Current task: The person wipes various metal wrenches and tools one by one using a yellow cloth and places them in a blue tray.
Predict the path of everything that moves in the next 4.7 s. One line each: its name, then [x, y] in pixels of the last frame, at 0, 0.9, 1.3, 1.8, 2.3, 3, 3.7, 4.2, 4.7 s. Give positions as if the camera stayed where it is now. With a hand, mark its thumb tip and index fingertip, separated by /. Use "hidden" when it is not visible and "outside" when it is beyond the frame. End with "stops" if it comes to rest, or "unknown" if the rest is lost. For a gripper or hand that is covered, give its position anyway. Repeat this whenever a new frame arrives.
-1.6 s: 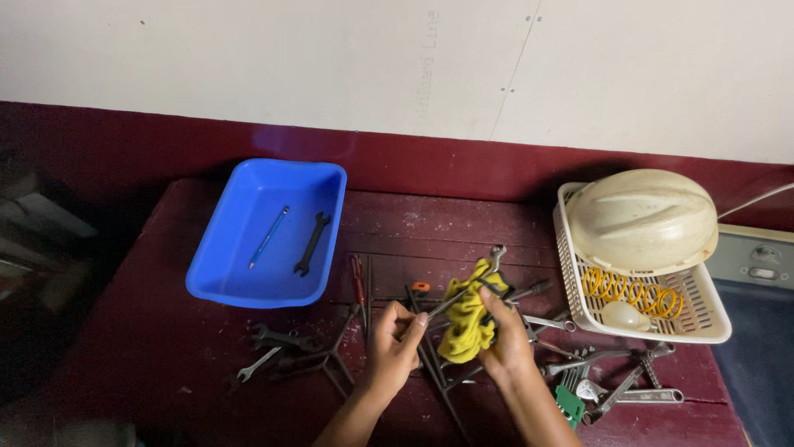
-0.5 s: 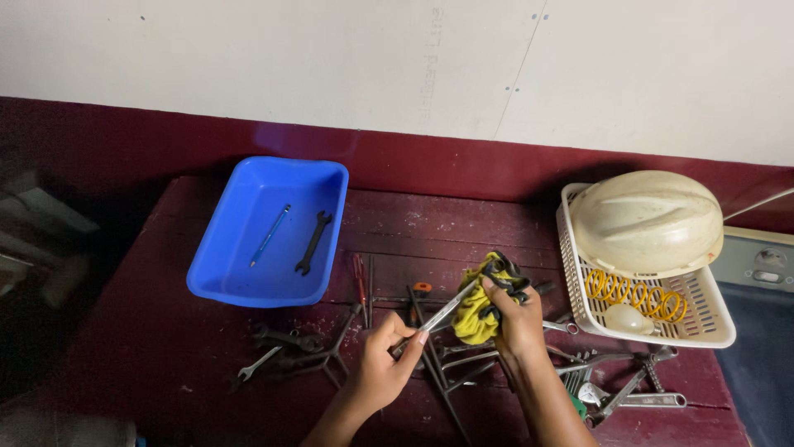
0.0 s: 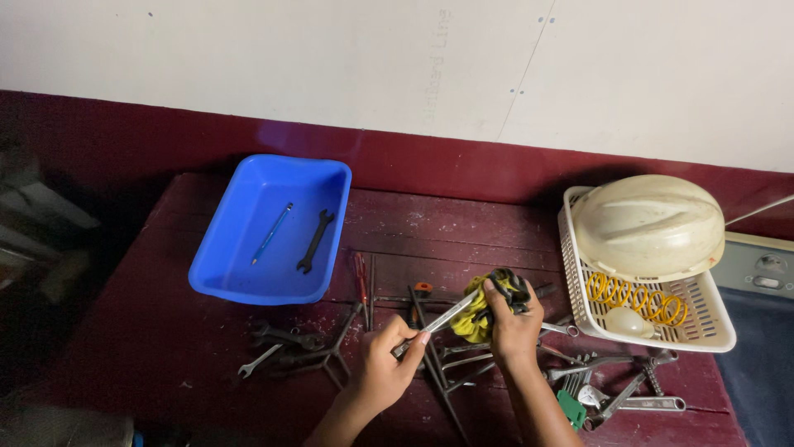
silver offset ring wrench: [444, 318] [461, 331] [476, 334] [485, 325] [464, 312] [443, 295] [450, 293] [457, 291] [447, 297]
yellow and black cloth: [485, 307] [519, 314] [510, 342] [510, 332] [484, 323] [429, 348] [431, 339] [433, 338] [461, 317]
left hand: [425, 336]/[412, 343] [440, 361]/[435, 352] [461, 372]/[459, 366] [465, 363]/[464, 361] [441, 346]/[440, 344] [405, 324]/[411, 322] [406, 314]/[407, 295] [411, 323]/[407, 324] [396, 319]/[400, 306]
right hand: [491, 287]/[494, 281] [517, 292]/[519, 284] [522, 309]/[508, 306] [524, 302]/[508, 298] [491, 295]/[483, 292] [431, 306]/[429, 308] [426, 311]/[426, 308] [434, 308]/[431, 311] [469, 286]/[462, 288]

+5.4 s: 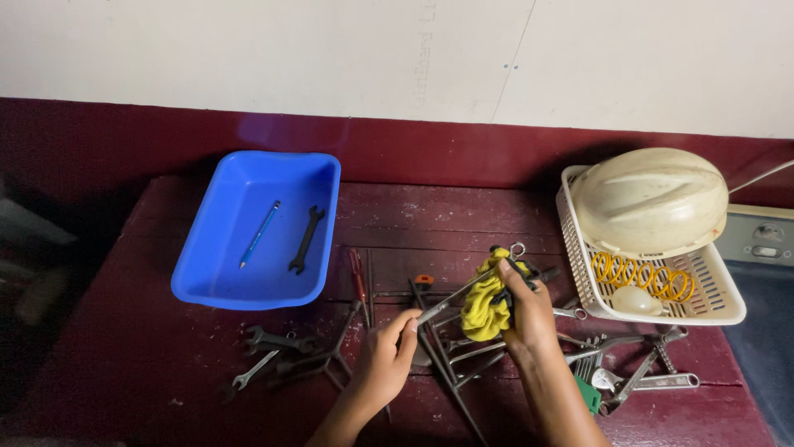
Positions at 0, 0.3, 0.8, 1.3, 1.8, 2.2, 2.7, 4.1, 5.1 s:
silver offset ring wrench: [455, 294] [462, 287] [446, 298] [457, 314] [445, 299] [449, 298] [448, 296] [455, 293] [447, 311]
yellow and black cloth: [490, 299] [451, 326] [501, 291] [512, 302] [505, 279] [496, 286] [485, 287] [437, 344] [483, 299]
left hand: [414, 324]/[420, 311] [428, 327]/[427, 316] [408, 329]/[409, 322] [417, 340]/[413, 348] [414, 331]/[420, 335] [420, 328]/[420, 328] [421, 327]/[422, 319] [404, 312]/[411, 292] [427, 340]/[425, 356]
right hand: [501, 266]/[488, 269] [455, 297]/[449, 298] [515, 258]/[499, 259] [509, 270]/[506, 265] [503, 273]/[517, 253] [489, 281]/[501, 256] [500, 268]/[498, 254] [428, 321]/[426, 316] [504, 274]/[490, 273]

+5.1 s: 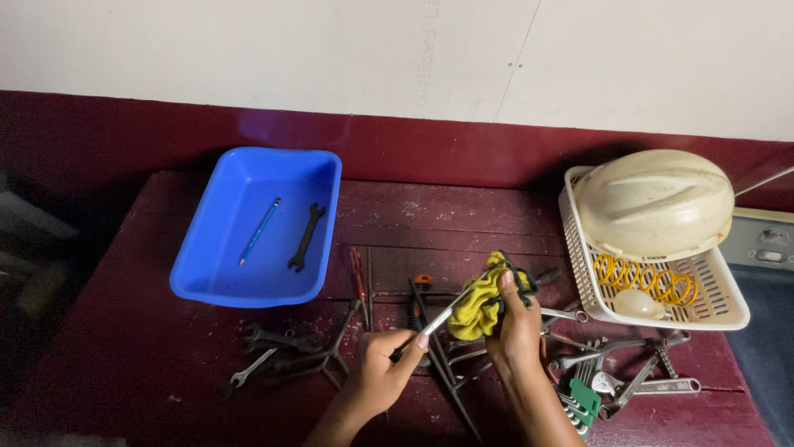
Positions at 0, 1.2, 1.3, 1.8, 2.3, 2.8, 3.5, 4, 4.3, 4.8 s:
silver offset ring wrench: [447, 312] [454, 294] [455, 295] [458, 288] [459, 292] [461, 301] [465, 298] [460, 309] [451, 295] [443, 313]
yellow and black cloth: [484, 299] [438, 344] [434, 342] [441, 335] [464, 314] [492, 296] [471, 311] [490, 297] [440, 342] [500, 302]
left hand: [426, 340]/[424, 356] [409, 311]/[412, 330] [405, 311]/[406, 326] [426, 328]/[418, 328] [419, 333]/[417, 325] [420, 334]/[421, 322] [420, 332]/[424, 342] [414, 337]/[418, 353] [430, 348]/[424, 351] [408, 340]/[399, 364]
right hand: [505, 274]/[491, 274] [441, 311]/[437, 305] [433, 315]/[426, 310] [444, 300]/[441, 300] [468, 286]/[461, 291] [507, 265]/[497, 267] [484, 281]/[470, 284] [506, 268]/[496, 268] [434, 317]/[428, 314] [505, 276]/[498, 269]

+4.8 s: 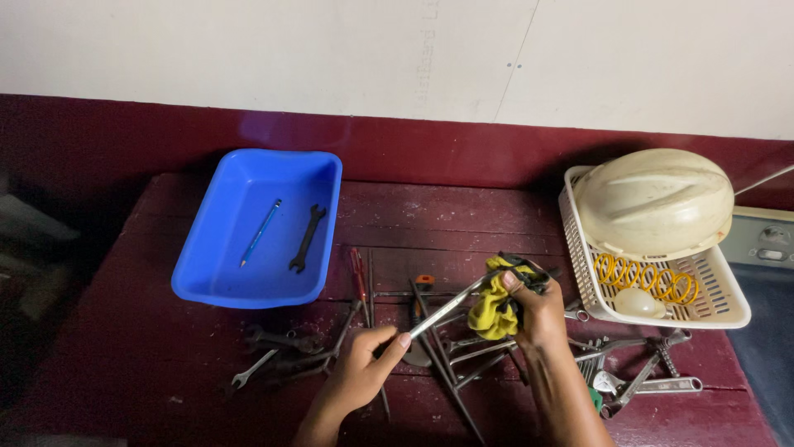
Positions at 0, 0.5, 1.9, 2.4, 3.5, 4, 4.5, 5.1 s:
silver offset ring wrench: [443, 312] [453, 303] [459, 282] [406, 283] [460, 311] [466, 314] [457, 306] [457, 296]
yellow and black cloth: [500, 300] [470, 313] [452, 350] [455, 367] [505, 298] [488, 304] [486, 301] [482, 300]
left hand: [408, 339]/[399, 363] [420, 334]/[414, 360] [418, 296]/[418, 272] [396, 256]/[402, 249] [441, 346]/[426, 359] [438, 348]/[447, 363] [431, 335]/[437, 342] [425, 325]/[429, 327]
right hand: [505, 274]/[498, 267] [482, 281]/[468, 281] [434, 333]/[431, 332] [434, 347]/[435, 337] [521, 280]/[514, 271] [499, 278]/[490, 277] [493, 273]/[484, 269] [490, 276]/[480, 276]

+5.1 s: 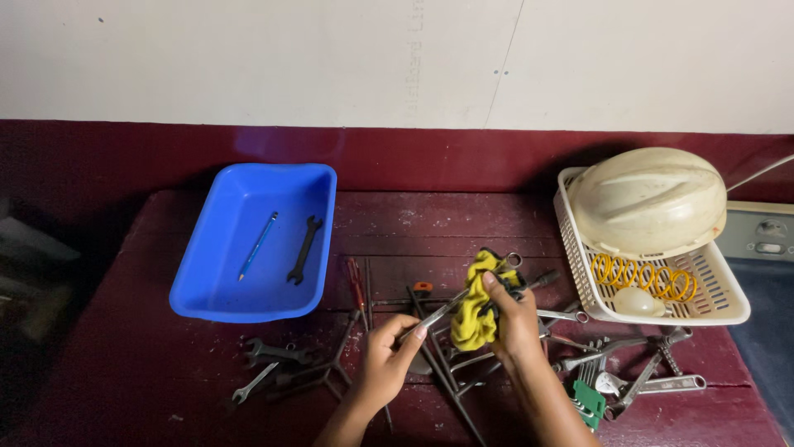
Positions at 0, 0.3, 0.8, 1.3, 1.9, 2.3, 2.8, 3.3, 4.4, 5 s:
silver offset ring wrench: [455, 300] [460, 296] [458, 318] [457, 301] [459, 294] [453, 307] [465, 301] [461, 304] [469, 300] [461, 297]
yellow and black cloth: [480, 303] [460, 322] [505, 300] [476, 312] [445, 341] [475, 313] [439, 359] [475, 311] [443, 339] [448, 354]
left hand: [424, 330]/[428, 331] [422, 325]/[425, 327] [411, 338]/[428, 356] [424, 338]/[430, 344] [431, 329]/[433, 334] [415, 325]/[427, 334] [416, 325]/[417, 302] [421, 329]/[426, 310] [427, 329]/[425, 319] [409, 319]/[415, 297]
right hand: [488, 279]/[478, 279] [461, 298]/[453, 292] [506, 275]/[499, 271] [490, 286]/[474, 283] [435, 317]/[432, 317] [479, 284]/[470, 287] [421, 347]/[422, 334] [484, 282]/[472, 283] [441, 318]/[439, 318] [437, 333]/[433, 334]

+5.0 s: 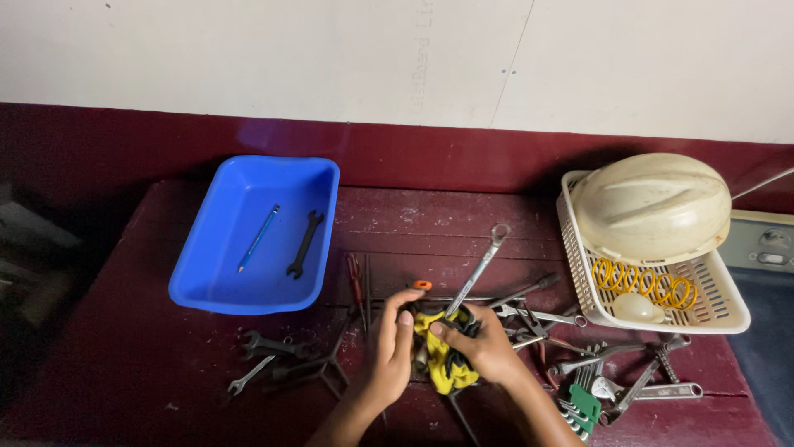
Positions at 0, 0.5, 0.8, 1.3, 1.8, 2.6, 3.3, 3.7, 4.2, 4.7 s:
silver offset ring wrench: [462, 294] [430, 343] [420, 299] [460, 307] [460, 319] [459, 306] [463, 299] [485, 289] [477, 289] [467, 299]
yellow and black cloth: [447, 351] [474, 385] [481, 306] [471, 320] [497, 310] [479, 309] [447, 347] [484, 309] [480, 306] [453, 336]
left hand: [408, 314]/[414, 293] [416, 326]/[426, 320] [424, 318]/[426, 317] [436, 335]/[446, 314] [423, 341]/[423, 345] [431, 325]/[432, 324] [432, 329]/[431, 324] [434, 334]/[445, 316] [431, 339]/[435, 329] [430, 337]/[428, 323]
right hand: [436, 329]/[432, 330] [462, 373]/[461, 349] [502, 296]/[485, 285] [481, 291]/[469, 295] [507, 284]/[493, 280] [495, 283]/[480, 284] [442, 315]/[433, 316] [494, 282]/[481, 282] [486, 279]/[478, 278] [450, 311]/[445, 312]

